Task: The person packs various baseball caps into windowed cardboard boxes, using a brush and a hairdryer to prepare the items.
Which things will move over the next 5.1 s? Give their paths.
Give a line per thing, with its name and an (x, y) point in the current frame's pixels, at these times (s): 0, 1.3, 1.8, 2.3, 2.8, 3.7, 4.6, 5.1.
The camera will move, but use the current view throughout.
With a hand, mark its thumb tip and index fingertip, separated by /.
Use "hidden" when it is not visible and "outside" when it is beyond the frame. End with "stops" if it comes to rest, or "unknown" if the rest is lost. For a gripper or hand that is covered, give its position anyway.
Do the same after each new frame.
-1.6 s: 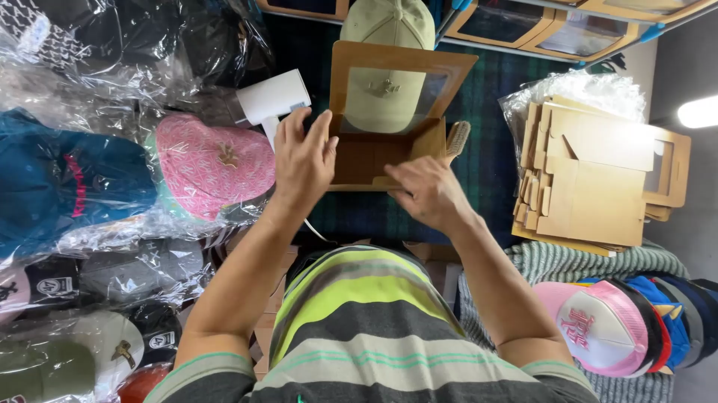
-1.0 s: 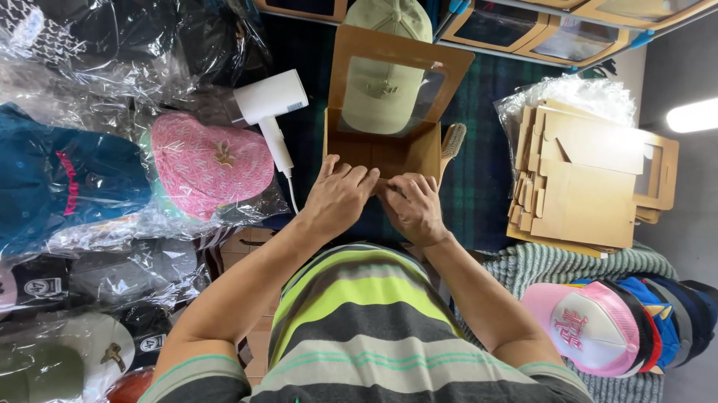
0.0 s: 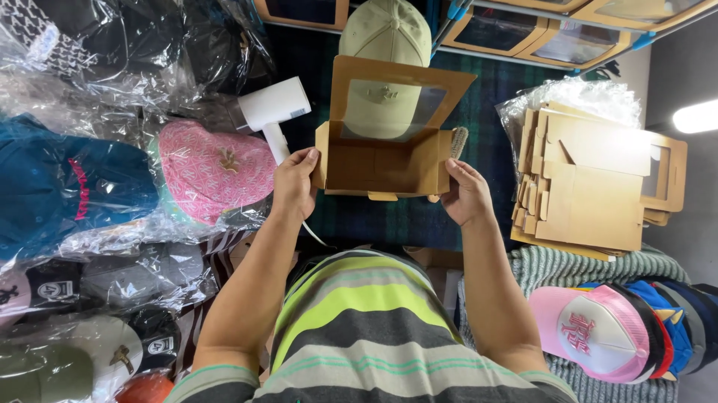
khaki baseball cap: (384, 67) (388, 55) (388, 52) (386, 52) (388, 44) (396, 6) (421, 112) (396, 146)
windowed cardboard box: (384, 148) (395, 58) stops
left hand: (316, 150)/(319, 148) (342, 76)/(343, 66) (343, 44)/(344, 49) (356, 28)/(342, 29) (361, 20)/(348, 43) outside (291, 59)/(300, 54) (304, 102)/(335, 88)
right hand: (448, 161)/(445, 164) (437, 61)/(429, 68) (443, 54)/(431, 60) (424, 35)/(424, 50) (418, 18)/(419, 41) (443, 3)/outside (533, 101)/(536, 75) (470, 134)/(431, 117)

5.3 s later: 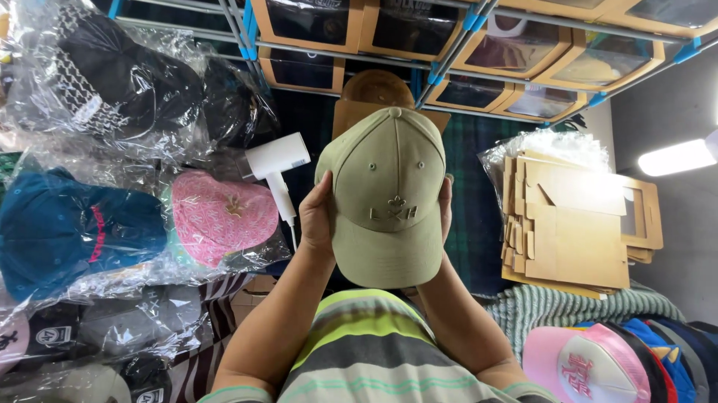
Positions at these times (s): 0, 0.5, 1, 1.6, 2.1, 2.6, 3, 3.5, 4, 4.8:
khaki baseball cap: (386, 197) (396, 202) (403, 206) (394, 175) (396, 186) (381, 205) (378, 204) (373, 203) (369, 208) (368, 202)
windowed cardboard box: (353, 116) (353, 116) (353, 116) (353, 116) (353, 116) (353, 116) (353, 116) (353, 116) (353, 116) (378, 185)
left hand: (325, 167)/(343, 164) (316, 180)/(307, 160) (363, 295)/(363, 194) (355, 184)/(355, 168) (365, 188)/(364, 177) (348, 201)/(354, 199) (356, 204)/(353, 214) (353, 213)/(348, 222) (335, 210)/(318, 185) (381, 214)/(375, 230)
right hand: (443, 179)/(412, 167) (448, 189)/(420, 181) (441, 192)/(416, 188) (436, 204)/(424, 180) (425, 205)/(447, 171) (406, 216)/(414, 211) (403, 215)/(412, 223) (399, 218)/(402, 223) (425, 211)/(444, 190) (420, 213)/(425, 192)

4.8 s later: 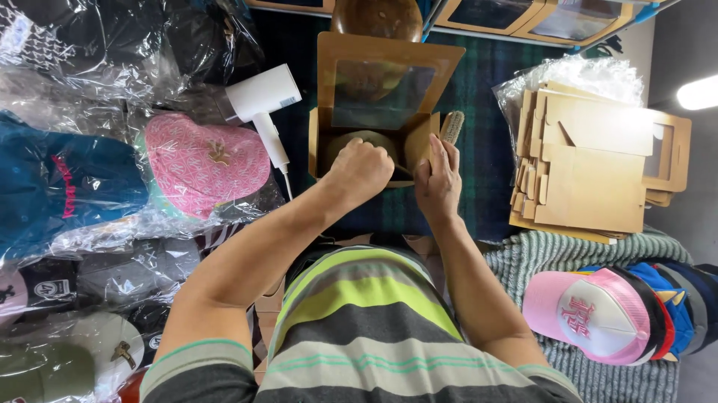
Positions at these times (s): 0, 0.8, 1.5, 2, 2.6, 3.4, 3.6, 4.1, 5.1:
khaki baseball cap: (366, 149) (353, 162) stops
windowed cardboard box: (376, 130) (379, 134) (375, 135) (374, 132) (377, 130) (378, 134) (378, 131) (368, 135) (373, 156)
left hand: (382, 162)/(375, 180) (331, 147)/(317, 119) (327, 158)/(325, 126) (319, 128)/(325, 111) (318, 125)/(314, 112) (319, 125)/(316, 113) (318, 124)/(316, 113) (318, 127)/(314, 109) (327, 144)/(320, 100)
right hand: (425, 160)/(432, 135) (425, 162)/(451, 135) (419, 152)/(425, 127) (416, 150)/(417, 131) (327, 109)/(328, 115) (324, 107)/(328, 116) (325, 108)/(326, 109) (406, 127)/(403, 124) (441, 137)/(449, 103)

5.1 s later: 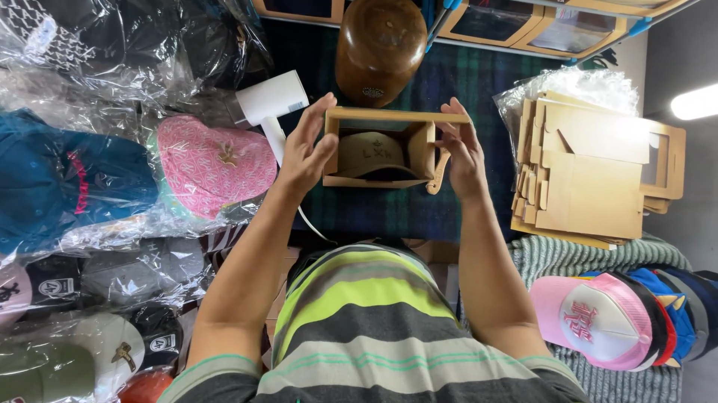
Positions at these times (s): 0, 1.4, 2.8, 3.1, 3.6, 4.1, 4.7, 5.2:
windowed cardboard box: (381, 148) (379, 138) (380, 134) stops
left hand: (337, 136)/(330, 95) (342, 161)/(338, 144) (337, 163)/(341, 146) (342, 161)/(352, 148) (370, 160)/(365, 158) (370, 169)/(368, 162) (368, 168)/(369, 162) (369, 159)/(365, 155)
right hand: (446, 134)/(454, 101) (429, 173)/(437, 157) (415, 167)/(419, 157) (402, 164)/(404, 150) (392, 165)/(394, 161) (386, 172)/(388, 167) (386, 172)/(388, 167) (386, 162)/(391, 157)

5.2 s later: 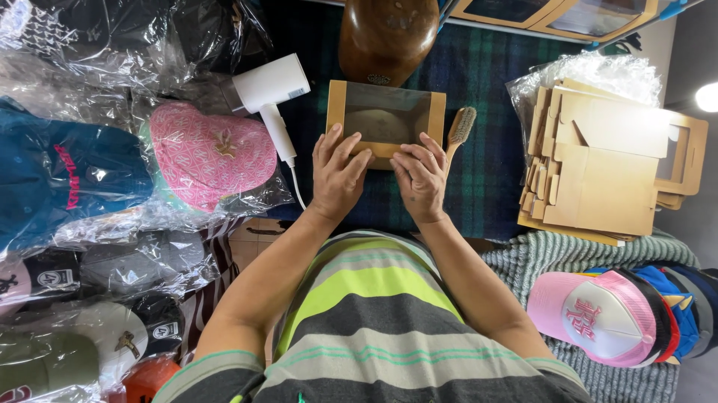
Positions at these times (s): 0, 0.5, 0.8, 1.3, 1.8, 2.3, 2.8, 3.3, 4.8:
khaki baseball cap: (377, 125) (377, 125) (377, 163) (374, 175) (382, 170) (385, 187) (374, 185) (373, 168) (373, 168)
windowed cardboard box: (385, 125) (385, 128) (376, 149) (373, 154) (382, 153) (381, 170) (368, 170) (369, 163) (369, 163)
brown wooden hat block: (388, 34) (388, 34) (388, 34) (388, 34) (388, 34) (388, 34) (388, 34) (387, 24) (511, 51)
left hand: (373, 156)/(369, 152) (348, 142)/(318, 114) (336, 199)/(321, 162) (340, 164)/(323, 141) (347, 156)/(332, 145) (345, 176)/(333, 162) (335, 181)/(321, 165) outside/(335, 6) (515, 47)/(476, 37)
right hand: (391, 159)/(396, 154) (431, 144)/(445, 132) (410, 205)/(433, 185) (414, 169)/(412, 155) (426, 170)/(422, 168) (421, 186)/(417, 177) (400, 189)/(402, 178) outside/(435, 19) (567, 34)/(541, 53)

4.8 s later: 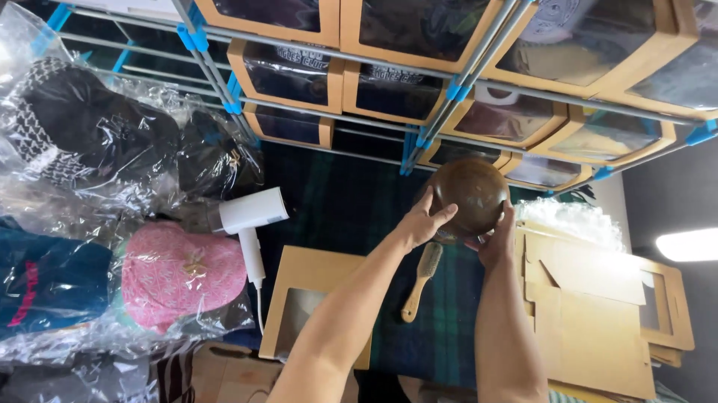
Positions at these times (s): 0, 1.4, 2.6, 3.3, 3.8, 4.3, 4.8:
khaki baseball cap: (298, 313) (357, 218) (367, 192) (359, 221) stops
windowed cardboard box: (314, 300) (362, 197) (369, 175) (364, 212) stops
left hand: (458, 204)/(432, 190) (319, 227)/(311, 205) (325, 198)/(321, 182) (294, 157)/(279, 133) (272, 132)/(246, 104) (278, 138)/(258, 110) (277, 141)/(266, 110)
right hand: (505, 195)/(493, 205) (404, 231)/(406, 221) (404, 213)/(409, 208) (342, 167)/(346, 152) (328, 129)/(340, 119) (329, 127)/(340, 120) (330, 131)/(338, 127)

